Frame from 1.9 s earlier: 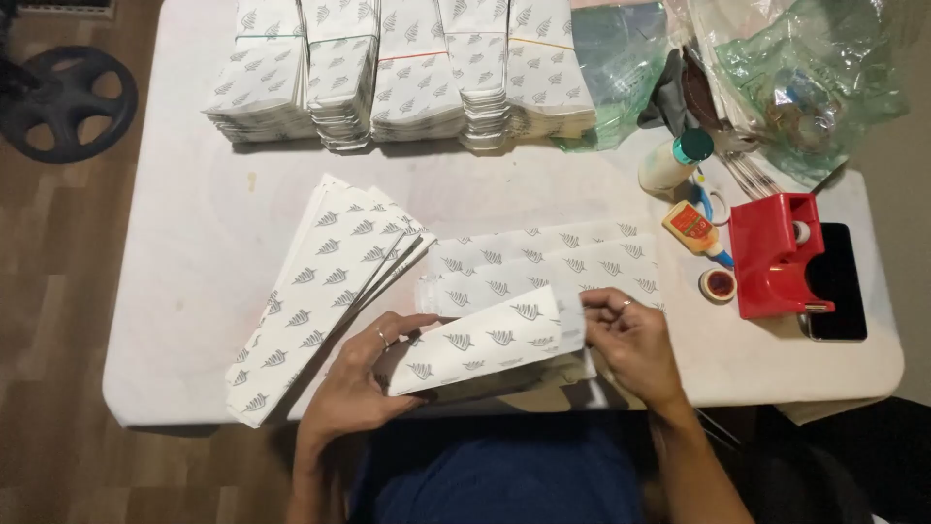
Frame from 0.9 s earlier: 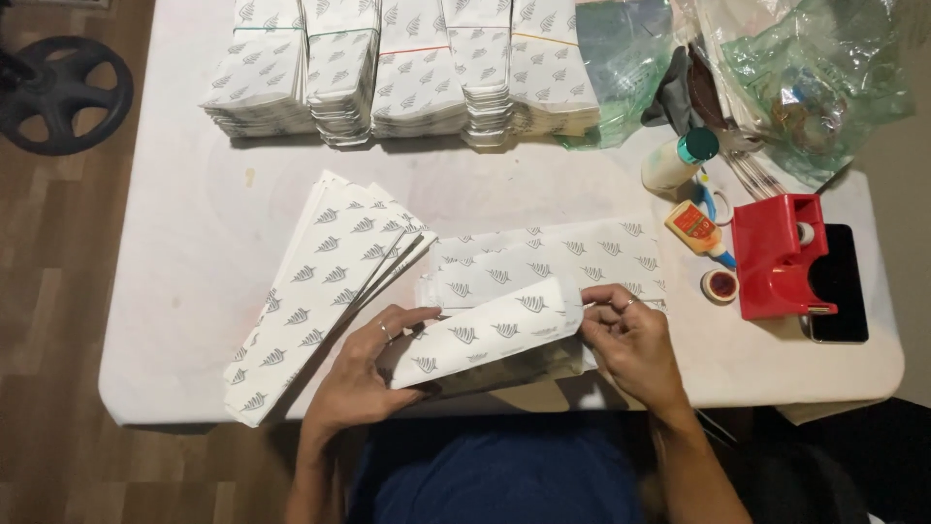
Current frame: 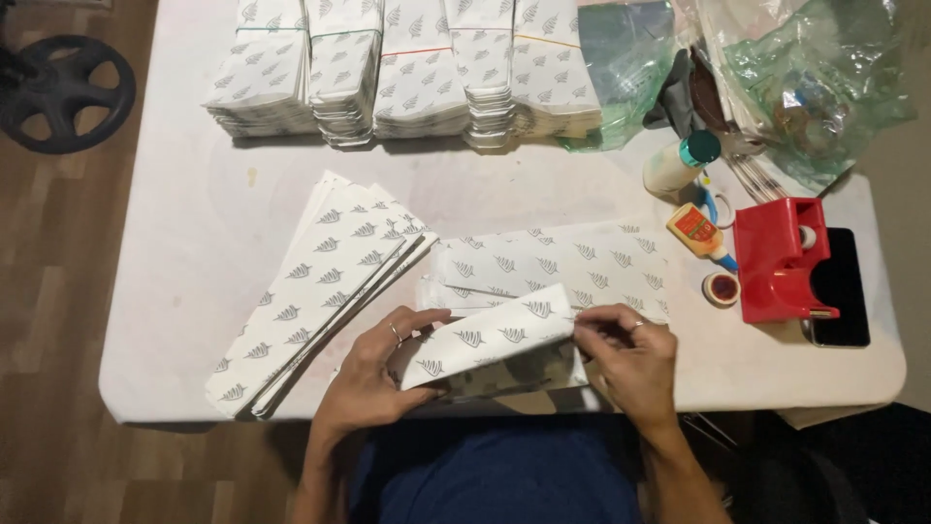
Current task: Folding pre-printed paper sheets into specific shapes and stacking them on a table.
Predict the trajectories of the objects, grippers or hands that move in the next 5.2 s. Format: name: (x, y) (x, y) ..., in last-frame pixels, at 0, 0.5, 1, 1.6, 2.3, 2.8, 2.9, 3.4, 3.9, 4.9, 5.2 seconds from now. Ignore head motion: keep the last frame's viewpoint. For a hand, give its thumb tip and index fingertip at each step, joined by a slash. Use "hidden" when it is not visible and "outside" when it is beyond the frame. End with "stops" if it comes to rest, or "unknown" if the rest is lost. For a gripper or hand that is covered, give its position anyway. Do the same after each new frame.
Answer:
nested bunch of folded printed sheets: (492, 346) (485, 344) (362, 333) (486, 346) (431, 348) (502, 341) (487, 342) (306, 341) (492, 336) (292, 240) (595, 250)
left hand: (437, 384)/(446, 317) (439, 382)/(440, 315) (307, 401)/(287, 326) (437, 389)/(442, 323) (375, 394)/(372, 320) (442, 382)/(446, 315) (434, 386)/(436, 316) (259, 421)/(224, 342) (439, 392)/(439, 319) (340, 347)/(326, 320) (530, 304)/(530, 221)
right hand: (573, 331)/(579, 318) (606, 334)/(593, 288) (668, 273)/(670, 249) (593, 323)/(592, 290) (663, 284)/(657, 276) (593, 322)/(595, 307) (615, 311)/(611, 302) (665, 267)/(666, 255) (576, 322)/(580, 310) (662, 270)/(655, 263) (673, 276)/(668, 272)

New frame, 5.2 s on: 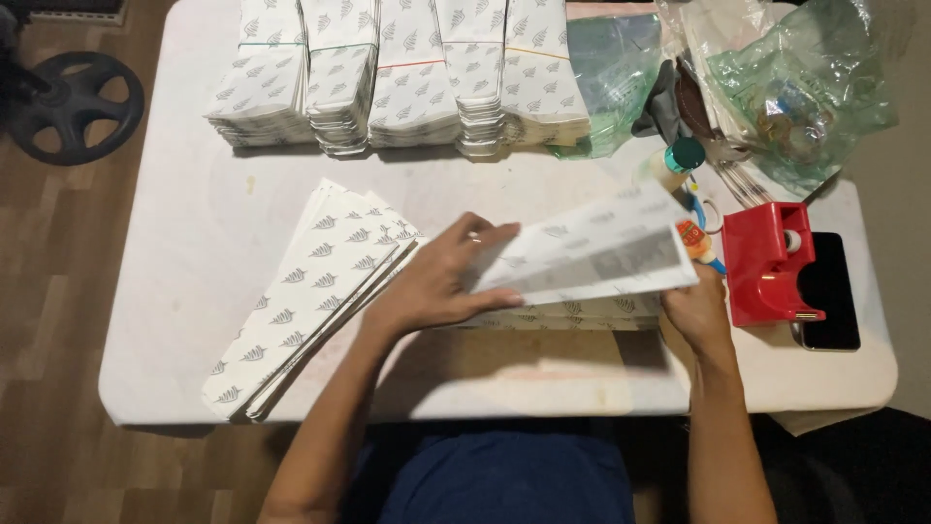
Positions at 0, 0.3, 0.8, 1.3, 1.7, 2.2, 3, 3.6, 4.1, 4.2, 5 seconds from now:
nested bunch of folded printed sheets: (582, 255) (562, 274) hidden hidden hidden hidden hidden hidden hidden hidden hidden
nested bunch of folded printed sheets: (305, 301) (305, 301) (305, 301) (305, 301) (305, 301) (316, 290) (472, 329) (302, 339) (482, 334) (487, 336) (466, 339)
loose stack of folded printed sheets: (545, 309) (545, 309) (529, 284) (512, 292) (528, 271) stops
left hand: (518, 307)/(519, 227) (526, 360)/(530, 241) (501, 312)/(522, 236) (516, 300)/(507, 249) (481, 292)/(481, 248) (332, 342)/(261, 303) (421, 387)/(419, 315) (251, 413)/(231, 341) (431, 395)/(427, 321) (434, 394)/(431, 321) (412, 393)/(411, 322)
right hand: (665, 282)/(660, 278) (627, 273)/(642, 228) (594, 330)/(552, 241) (526, 306)/(516, 258) (595, 297)/(606, 246) (618, 288)/(631, 256) (557, 301)/(554, 287) (663, 279)/(662, 266) (562, 328)/(564, 302) (574, 320)/(575, 295) (543, 325)/(545, 312)

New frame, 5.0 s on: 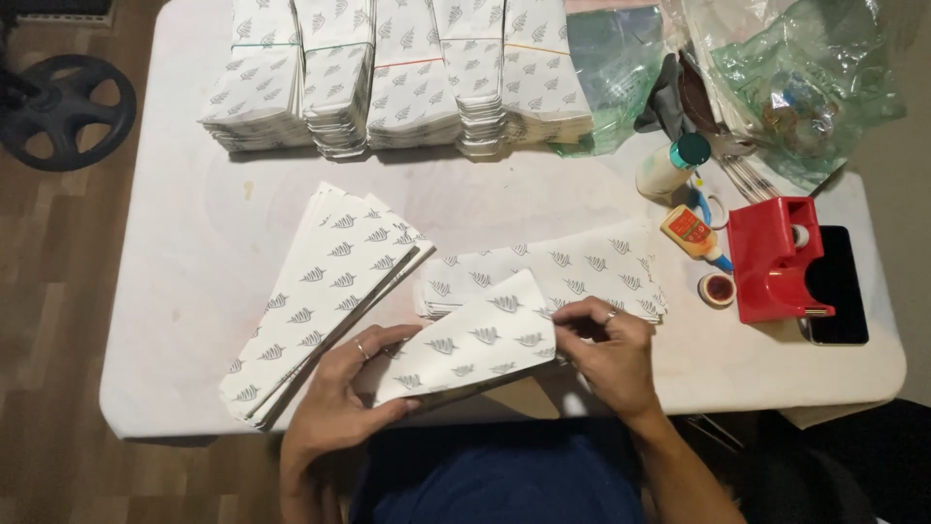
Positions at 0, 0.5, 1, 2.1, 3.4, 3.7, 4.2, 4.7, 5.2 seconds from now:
nested bunch of folded printed sheets: (473, 345) (370, 338) (477, 352) (489, 339) (486, 350) (427, 351) (432, 352) (474, 352) (311, 344)
left hand: (419, 402)/(417, 329) (328, 411)/(315, 341) (421, 409)/(420, 338) (424, 394)/(429, 327) (421, 404)/(427, 335) (367, 411)/(365, 344) (364, 418)/(363, 348) (412, 410)/(413, 344) (253, 426)/(228, 355)
right hand: (550, 328)/(553, 316) (641, 276)/(642, 251) (558, 340)/(560, 311) (578, 323)/(577, 305) (586, 324)/(590, 300) (649, 281)/(659, 270) (671, 269)/(676, 266) (599, 315)/(594, 293) (669, 276)/(676, 257)

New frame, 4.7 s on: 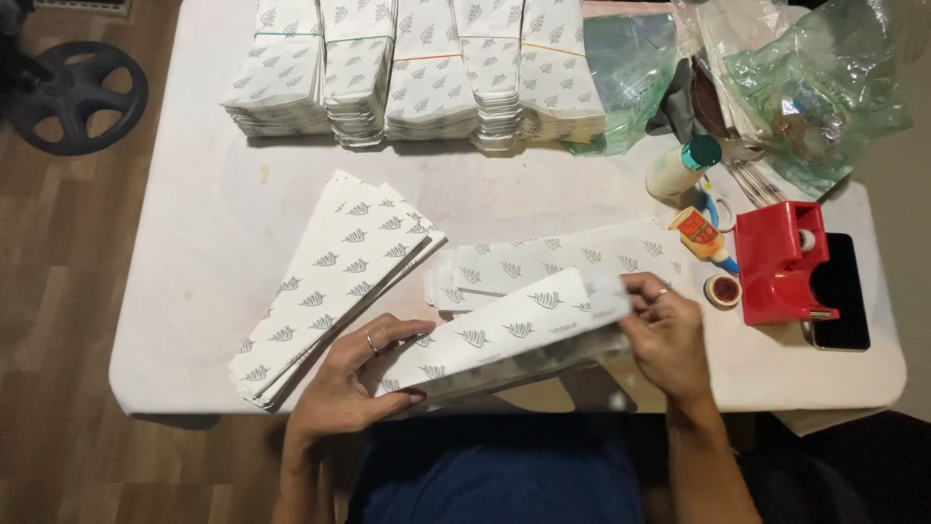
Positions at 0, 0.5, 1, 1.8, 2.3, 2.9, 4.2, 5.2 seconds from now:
nested bunch of folded printed sheets: (487, 338) (327, 324) (498, 334) (289, 322) (530, 313) (563, 277) hidden hidden
loose stack of folded printed sheets: (550, 262) (550, 262) (550, 262) (550, 262) (550, 262) (558, 268) (545, 208) (546, 214)
left hand: (425, 391)/(429, 326) (268, 401)/(246, 330) (433, 388)/(440, 322) (246, 412)/(201, 343) (460, 366)/(467, 289) (527, 365)/(537, 234) (499, 242)/(520, 173) (413, 267)/(387, 212)
right hand: (609, 307)/(605, 286) (677, 275)/(684, 256) (593, 309)/(596, 294) (700, 260)/(697, 247) (609, 299)/(613, 284) (580, 344)/(591, 232) (591, 252)/(569, 184) (592, 236)/(598, 196)

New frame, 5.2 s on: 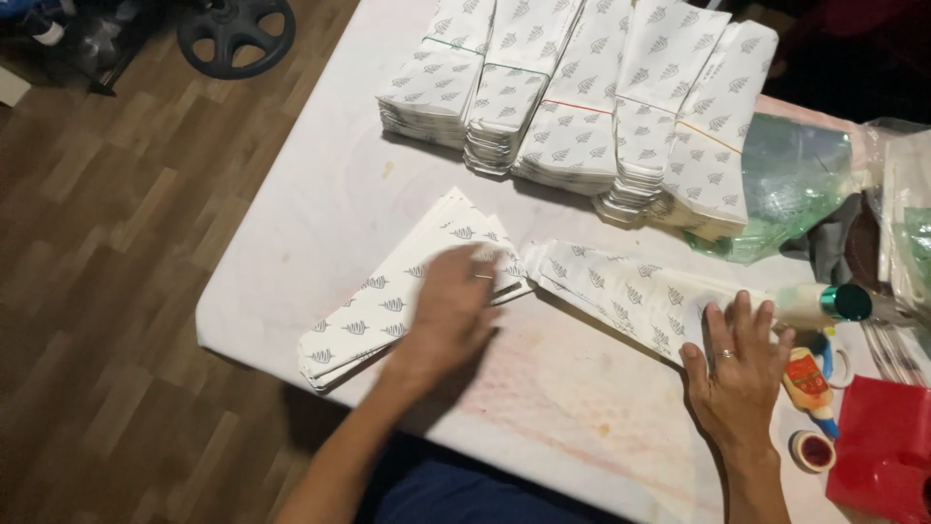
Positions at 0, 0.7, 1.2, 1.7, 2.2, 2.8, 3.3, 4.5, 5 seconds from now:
nested bunch of folded printed sheets: (390, 298) (454, 287) (556, 406) (550, 420) (410, 340) (414, 291) (573, 362) (562, 372) (583, 376)
folded printed sheet: hidden hidden hidden (638, 422) (635, 379) (655, 297) (669, 292) hidden hidden
left hand: (499, 310)/(497, 252) (409, 341)/(401, 283) (507, 464)/(519, 365) (490, 464)/(507, 374) (361, 412)/(365, 333) (364, 367)/(361, 300) (519, 402)/(536, 350) (501, 408)/(518, 346) (523, 415)/(542, 351)
right hand: (690, 344)/(712, 307) (683, 382)/(702, 363) (643, 408)/(654, 376) (639, 409)/(637, 392) (759, 424)/(784, 407) (777, 338)/(778, 329) (670, 368)/(690, 338) (653, 378)/(669, 353) (674, 370)/(676, 358)

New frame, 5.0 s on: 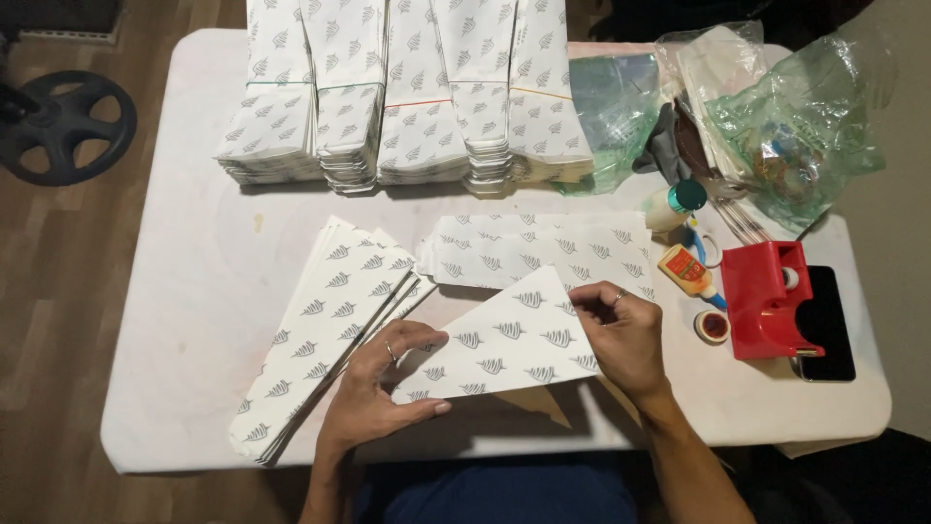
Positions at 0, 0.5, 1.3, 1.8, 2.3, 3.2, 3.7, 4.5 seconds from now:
nested bunch of folded printed sheets: (502, 344) (390, 329) (497, 352) (356, 324) (484, 348) (347, 318) (502, 350) (388, 331)
folded printed sheet: (579, 320) (569, 265) (540, 257) hidden hidden hidden hidden hidden
folded printed sheet: hidden hidden (581, 332) (559, 261) (542, 258) hidden hidden hidden
left hand: (449, 403)/(444, 339) (351, 396)/(335, 336) (443, 412)/(438, 345) (321, 399)/(296, 339) (430, 407)/(421, 342) (310, 403)/(284, 347) (445, 405)/(436, 341) (336, 408)/(326, 342)
right hand: (571, 307)/(568, 297) (642, 249)/(644, 239) (564, 310)/(564, 299) (644, 252)/(654, 233) (548, 313)/(547, 295) (678, 248)/(682, 232) (568, 310)/(564, 300) (673, 241)/(672, 228)

